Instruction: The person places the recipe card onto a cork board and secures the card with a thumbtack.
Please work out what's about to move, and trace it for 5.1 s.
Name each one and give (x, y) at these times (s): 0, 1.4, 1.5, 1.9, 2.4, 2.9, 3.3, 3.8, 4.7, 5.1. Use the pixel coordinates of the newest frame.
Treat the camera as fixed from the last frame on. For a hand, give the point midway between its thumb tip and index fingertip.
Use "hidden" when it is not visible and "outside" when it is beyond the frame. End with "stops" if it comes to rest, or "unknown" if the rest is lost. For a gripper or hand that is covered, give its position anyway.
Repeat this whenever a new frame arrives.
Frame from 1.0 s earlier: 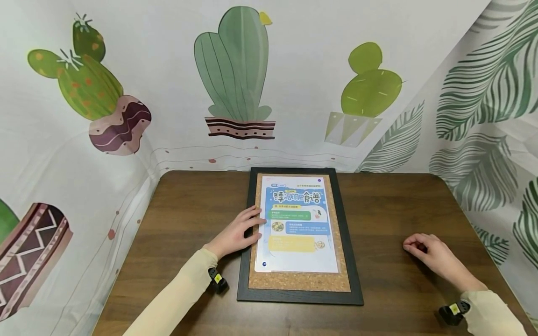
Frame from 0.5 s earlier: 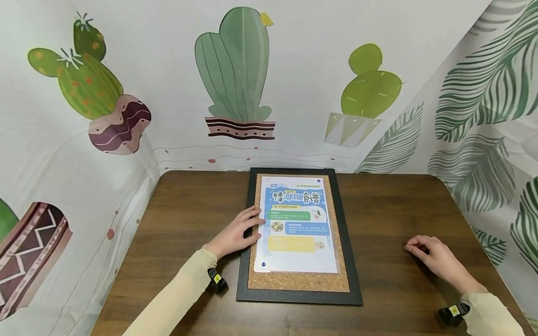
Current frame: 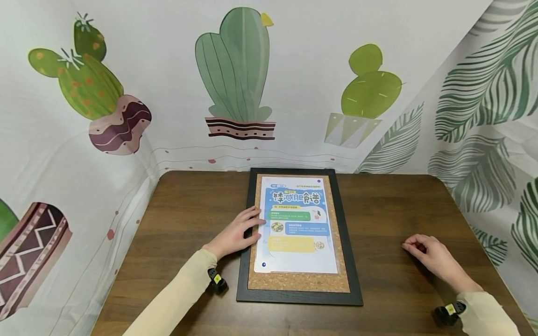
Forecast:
small thumbtack: hidden (398, 241) (397, 241) (383, 243) (371, 247) (354, 255) (340, 259) (333, 264) stops
right hand: (407, 248) (402, 243) (400, 242) (387, 241) (374, 245) (357, 255) (342, 261) (336, 267) stops

